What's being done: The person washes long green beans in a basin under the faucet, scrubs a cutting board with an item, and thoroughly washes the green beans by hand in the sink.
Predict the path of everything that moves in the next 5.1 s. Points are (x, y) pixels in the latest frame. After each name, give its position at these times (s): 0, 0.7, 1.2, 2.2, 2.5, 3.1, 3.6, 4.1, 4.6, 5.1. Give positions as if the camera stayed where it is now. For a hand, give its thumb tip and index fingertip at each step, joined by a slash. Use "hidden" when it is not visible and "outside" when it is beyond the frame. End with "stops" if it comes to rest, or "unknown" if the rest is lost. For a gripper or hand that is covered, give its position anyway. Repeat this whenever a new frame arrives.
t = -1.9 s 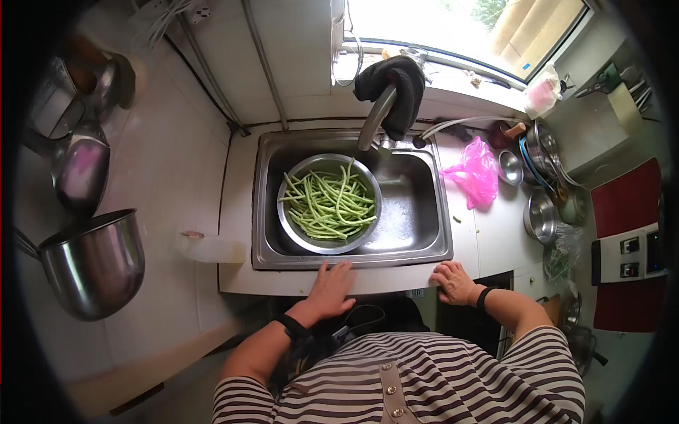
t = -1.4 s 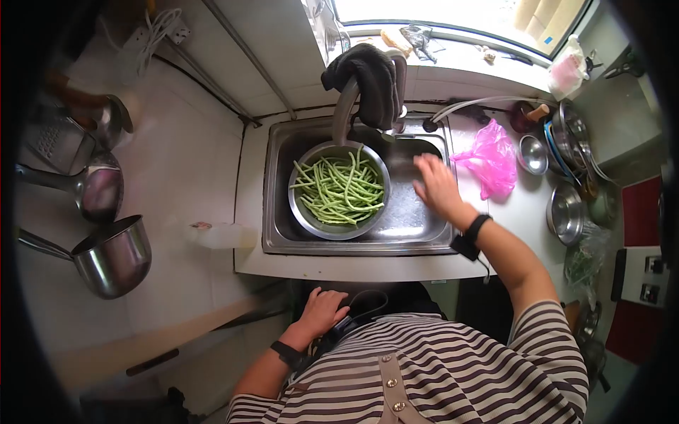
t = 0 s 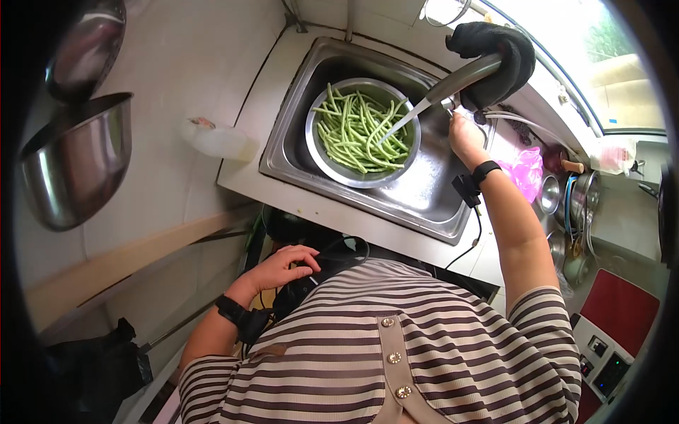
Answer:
large steel basin: (363, 132) (363, 132) (366, 132) (381, 140) stops
bunch of long green beans: (361, 132) (361, 132) (361, 132) (379, 144) (383, 144) (379, 142) (375, 141) (381, 146) (373, 153) (390, 147)
left hand: (310, 274)/(316, 270) (311, 215)/(310, 208) (335, 169)/(328, 161) (361, 181)/(352, 177) (386, 191)/(386, 186) (377, 180)/(377, 178) (379, 139)/(364, 146) (376, 143)/(366, 137) (371, 168)/(362, 145) (373, 192)/(375, 174)
right hand: (451, 119)/(455, 122) (446, 117)/(448, 118) (388, 185)/(390, 176) (422, 174)/(439, 146) (433, 144)/(432, 127) (388, 153)/(402, 142) (383, 141)/(397, 131) (401, 147)/(404, 132) (388, 171)/(388, 140) (405, 193)/(414, 175)

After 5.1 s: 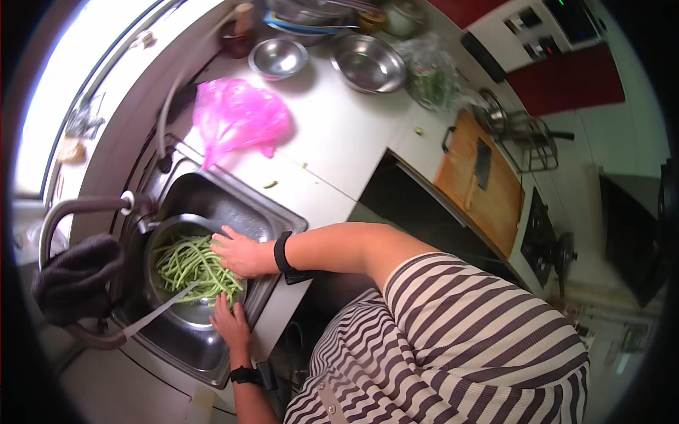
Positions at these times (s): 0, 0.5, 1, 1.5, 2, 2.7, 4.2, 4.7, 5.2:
cleaver with wooden handle: (481, 172) (481, 172) (472, 180) (314, 201) (286, 163) stops
beige loofah sponge: (71, 151) (71, 151) (71, 151) (71, 151) (71, 151) (52, 160) (156, 319) (143, 299) (156, 260)
left hand: (237, 305)/(222, 295) (227, 302)/(223, 292) (226, 305)/(225, 300) (231, 316)/(226, 309) (233, 322)/(230, 318) (251, 337)/(242, 333) (267, 338)/(229, 331) stops
right hand: (240, 274)/(221, 262) (430, 174)/(449, 158) (452, 184)/(452, 190) (363, 250)/(361, 232) (339, 174)/(336, 161) (55, 164)/(52, 152) (151, 311)/(149, 317) (134, 286)/(139, 296) (149, 257)/(156, 259)

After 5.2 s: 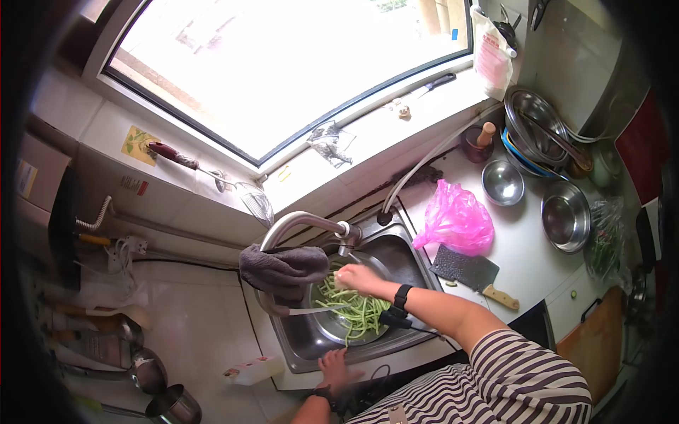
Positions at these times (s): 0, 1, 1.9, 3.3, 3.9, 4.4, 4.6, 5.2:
beige loofah sponge: (339, 279) (454, 325) (546, 410) (581, 404) (491, 360) (438, 329) (497, 361) (600, 391)
dark chopsticks: hidden hidden hidden (597, 387) (472, 325) (408, 294) (408, 294) hidden
left hand: (363, 373)/(344, 350) (362, 353)/(345, 332) (364, 276)/(361, 263) (483, 387)/(485, 379) (417, 384)/(418, 377) (393, 393)/(393, 386) (421, 386)/(422, 379) (534, 375)/(539, 366)
right hand: (336, 275)/(339, 277) (455, 332)/(453, 321) (547, 412)/(548, 407) (579, 405)/(582, 404) (485, 373)/(489, 363) (432, 339)/(437, 332) (491, 365)/(492, 357) (599, 391)/(601, 390)

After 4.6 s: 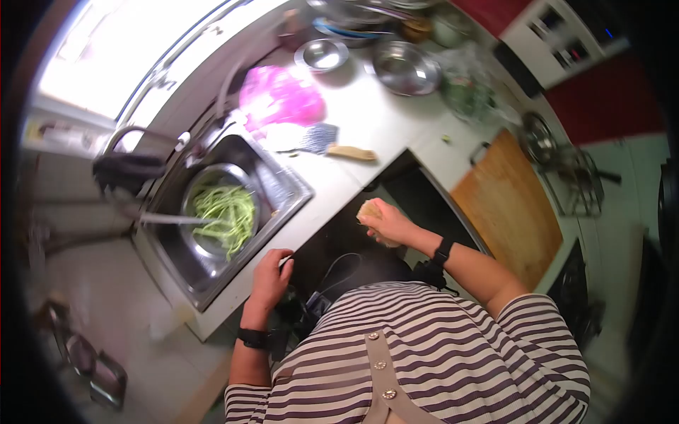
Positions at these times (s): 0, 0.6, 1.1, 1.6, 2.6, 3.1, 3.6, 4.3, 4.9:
beige loofah sponge: (372, 216) (548, 247) (486, 217) (551, 217) (508, 135) (493, 233) (551, 226) (479, 321) (493, 201)
left hand: (291, 261)/(290, 253) (421, 214)/(425, 204) (442, 235)/(442, 227) (428, 245)/(427, 235) (436, 234)/(433, 224) (466, 201)/(458, 209) (472, 210)/(466, 214) (481, 222)/(476, 226) (414, 235)/(411, 236)
right hand: (362, 219)/(364, 213) (546, 248)/(549, 247) (483, 228)/(486, 218) (551, 217)/(549, 217) (511, 145)/(511, 139) (494, 237)/(493, 233) (555, 233)/(554, 225) (490, 321)/(489, 315) (496, 213)/(493, 211)

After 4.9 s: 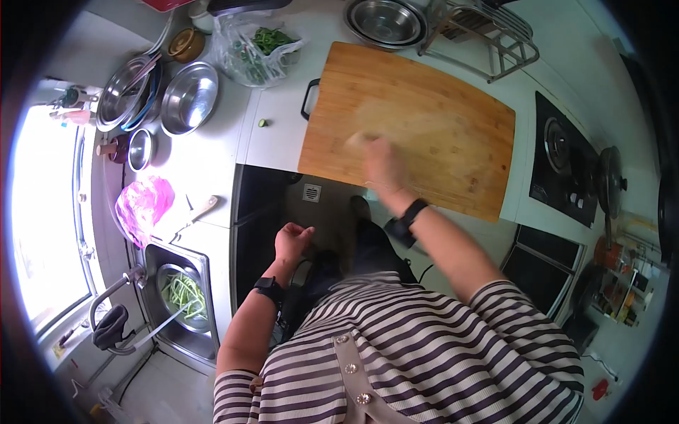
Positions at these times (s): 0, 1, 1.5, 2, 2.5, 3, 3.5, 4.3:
beige loofah sponge: (360, 141) (291, 161) (297, 240) (484, 106) (413, 92) (458, 209) (293, 218) (189, 177)
left hand: (306, 230)/(304, 232) (269, 260)/(268, 255) (270, 248)/(271, 247) (255, 273)/(253, 267) (260, 258)/(259, 245) (249, 279)/(249, 268) (201, 334)/(198, 326) (200, 360)/(197, 355)
right hand: (373, 151)/(369, 151) (299, 153)/(295, 155) (314, 233)/(307, 230) (485, 113)/(487, 112) (429, 111)/(429, 105) (466, 213)/(457, 206) (277, 236)/(275, 225) (159, 224)/(150, 220)

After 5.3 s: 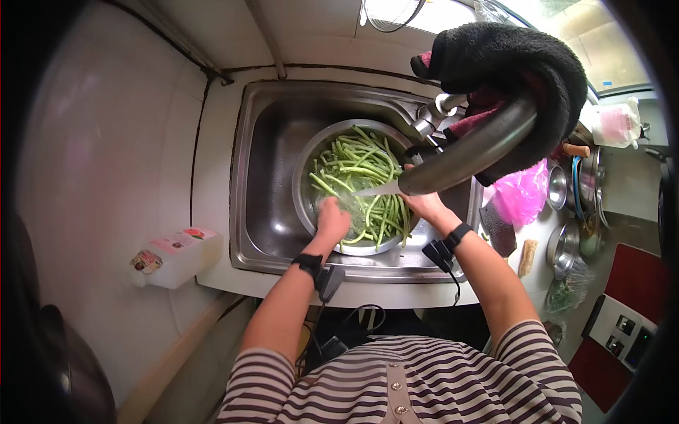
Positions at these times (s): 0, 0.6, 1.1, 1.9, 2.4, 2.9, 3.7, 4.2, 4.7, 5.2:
bunch of long green beans: (363, 184) (361, 192) (356, 186) (355, 189) (362, 196) (354, 184) (359, 198) (373, 197) (359, 190) (354, 189)
left hand: (349, 211)/(334, 201) (352, 193)/(350, 184) (356, 207)/(317, 178) (353, 172)/(332, 168) (339, 177)/(337, 168) (360, 230)/(352, 206) (360, 192)/(363, 195) (345, 199)/(338, 192) (335, 183)/(306, 176) (343, 182)/(339, 174)
right hand: (398, 185)/(403, 171) (376, 195)/(372, 188) (366, 208)/(374, 179) (349, 173)/(365, 148) (393, 172)/(390, 165) (376, 226)/(377, 218) (365, 190)/(363, 180) (412, 166)/(411, 170) (390, 163)/(395, 153) (368, 167)/(364, 165)

